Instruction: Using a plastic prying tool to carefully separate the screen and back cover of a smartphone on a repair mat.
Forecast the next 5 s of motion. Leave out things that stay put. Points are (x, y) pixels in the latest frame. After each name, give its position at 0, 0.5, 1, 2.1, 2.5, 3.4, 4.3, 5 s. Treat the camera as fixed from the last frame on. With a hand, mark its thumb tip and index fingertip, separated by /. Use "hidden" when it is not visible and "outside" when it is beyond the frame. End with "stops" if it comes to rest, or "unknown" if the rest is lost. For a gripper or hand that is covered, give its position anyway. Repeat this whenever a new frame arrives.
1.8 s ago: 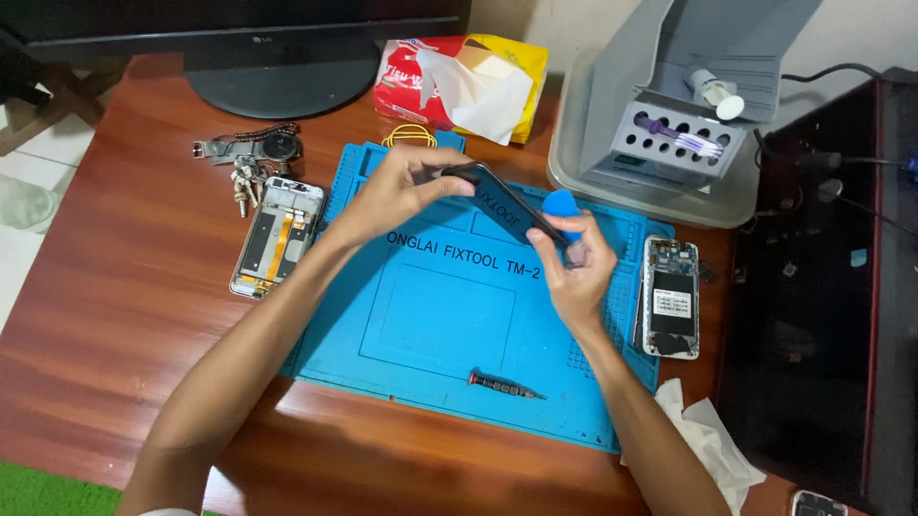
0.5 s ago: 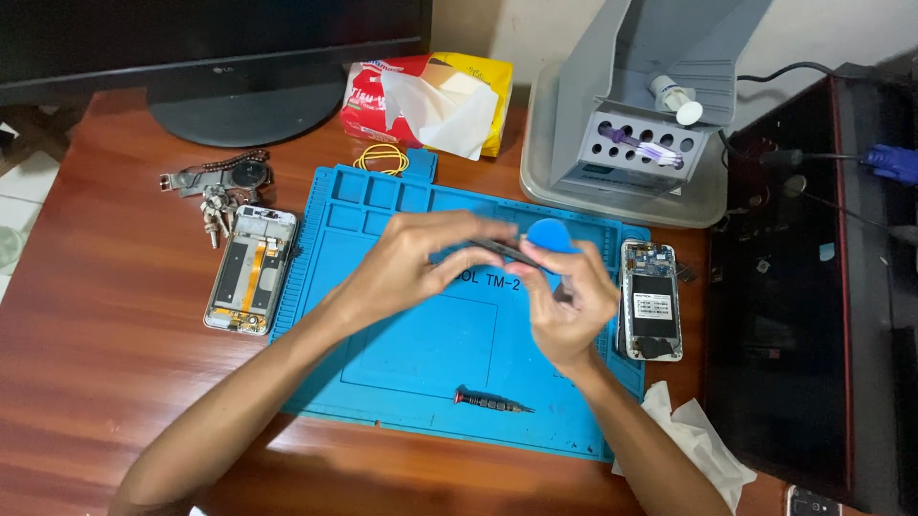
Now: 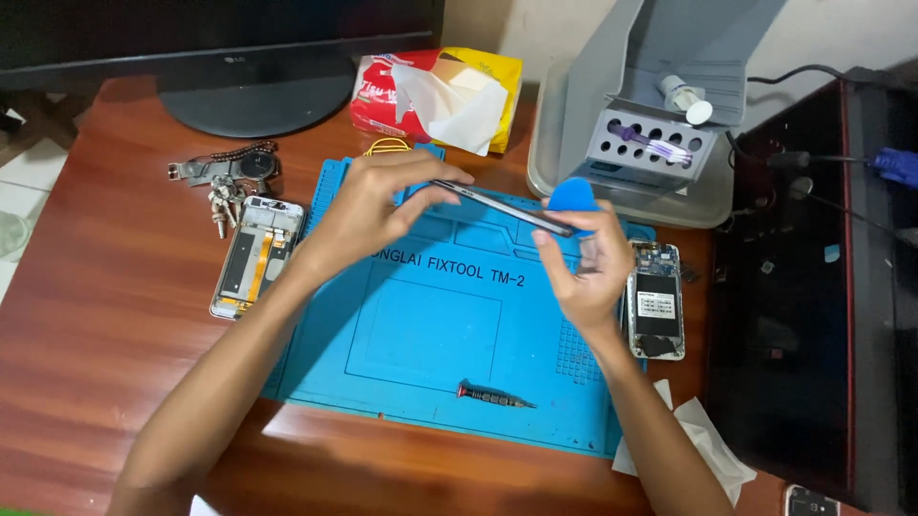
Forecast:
black smartphone: (502, 208) (503, 224) (482, 247) (491, 242) (480, 237) (461, 245) (463, 250) (470, 250)
blue plastic prying pick: (572, 199) (551, 203) (508, 217) (559, 225) (567, 249) (546, 227) (543, 239) (553, 251)
left hand: (460, 196)/(472, 186) (468, 213)/(479, 203) (508, 268)/(522, 249) (510, 262)/(511, 178) (509, 265)/(504, 193) (500, 283)/(471, 223) (494, 244)/(442, 199) (497, 253)/(463, 227)
right hand: (536, 228)/(550, 219) (521, 234)/(526, 220) (494, 251)/(505, 251) (543, 224)/(566, 197) (538, 239)/(539, 227) (512, 221)/(510, 217) (513, 242)/(510, 241) (525, 259)/(519, 253)

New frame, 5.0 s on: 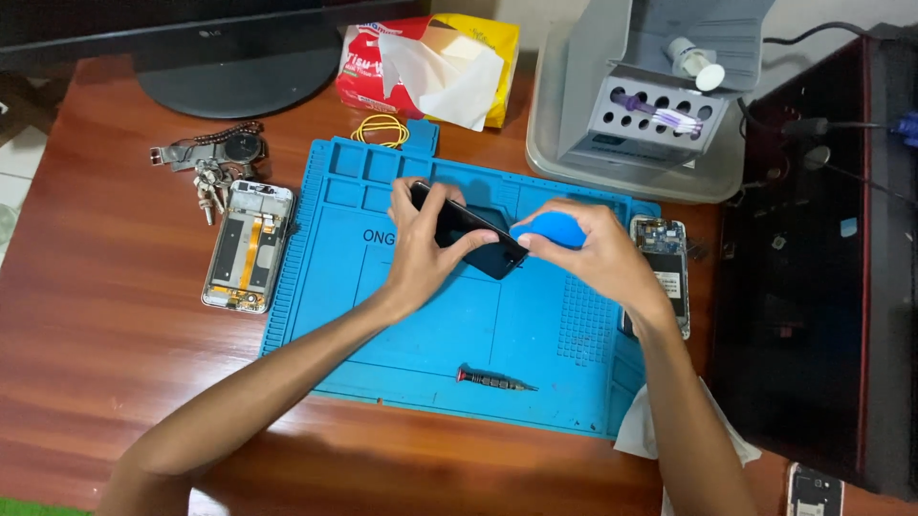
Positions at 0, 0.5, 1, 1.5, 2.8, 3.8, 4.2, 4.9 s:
black smartphone: (466, 231) (466, 234) (470, 239) (480, 242) (483, 242) (483, 242) (489, 250) (480, 226)
blue plastic prying pick: (552, 229) (531, 242) (511, 229) (523, 224) (533, 239) (527, 231) (536, 227) (548, 240)
left hand: (495, 233)/(458, 207) (510, 260)/(457, 219) (508, 256)/(455, 195) (499, 241)/(454, 205) (505, 239)/(460, 205) (502, 260)/(478, 197) (502, 269)/(488, 209) (516, 241)/(492, 186)
right hand: (523, 239)/(517, 233) (506, 244)/(506, 243) (485, 223)/(480, 222) (499, 225)/(495, 221) (514, 235)/(507, 234) (502, 215)/(494, 208) (503, 206)/(498, 203) (521, 219)/(522, 224)

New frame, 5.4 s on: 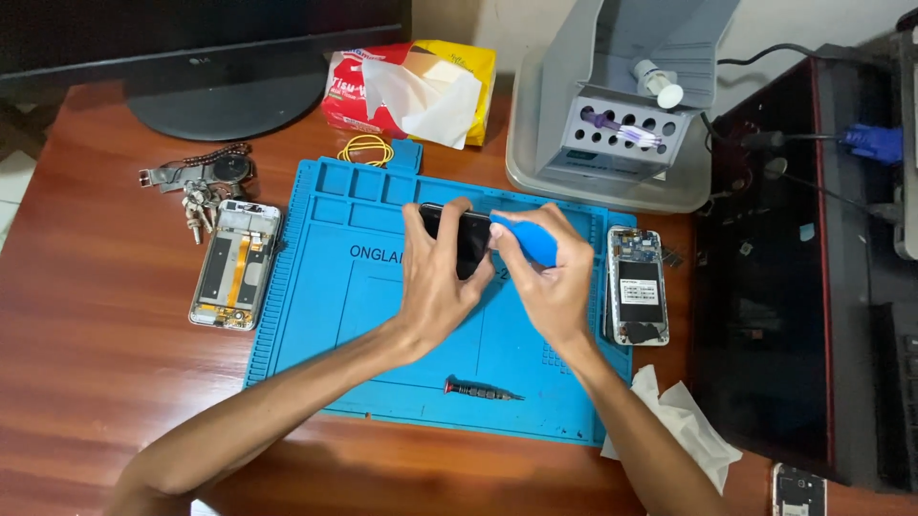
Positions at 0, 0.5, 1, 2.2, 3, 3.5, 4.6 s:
black smartphone: (459, 241) (509, 323) (472, 237) (454, 231) (447, 237) (459, 247) (463, 269)
blue plastic prying pick: (529, 239) (522, 224) (514, 226) (537, 236) (520, 233) (563, 219) (538, 231)
left hand: (486, 257)/(471, 205) (542, 325)/(559, 297) (510, 242)/(465, 177) (499, 253)/(448, 195) (485, 257)/(456, 206) (494, 271)/(473, 210) (496, 306)/(479, 246)
right hand: (498, 225)/(493, 216) (495, 214)/(493, 215) (487, 221)/(480, 206) (506, 234)/(498, 229) (492, 223)/(487, 218) (530, 218)/(522, 225) (511, 235)/(505, 237)

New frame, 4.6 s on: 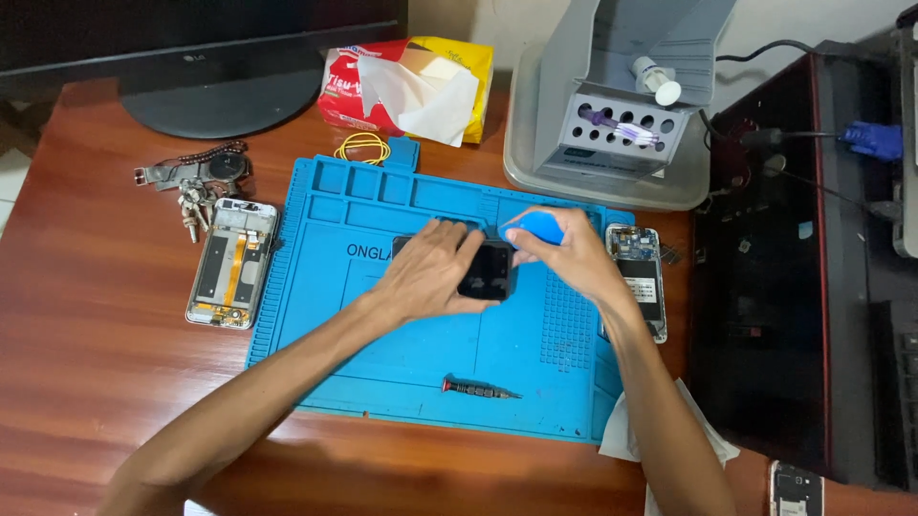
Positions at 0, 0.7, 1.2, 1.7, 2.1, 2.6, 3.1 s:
black smartphone: (462, 267) (450, 244) (451, 234) (475, 223) (472, 211) (456, 217) (447, 218)
left hand: (495, 304)/(478, 244) (470, 276)/(480, 230) (473, 255)/(487, 227) (478, 245)/(514, 224) (466, 243)/(501, 191) (419, 185)/(465, 179) (410, 188)/(474, 188)
right hand: (509, 233)/(503, 235) (503, 260)/(503, 228) (484, 261)/(477, 232) (504, 263)/(489, 194) (501, 255)/(488, 197) (442, 291)/(459, 204) (466, 284)/(475, 196)

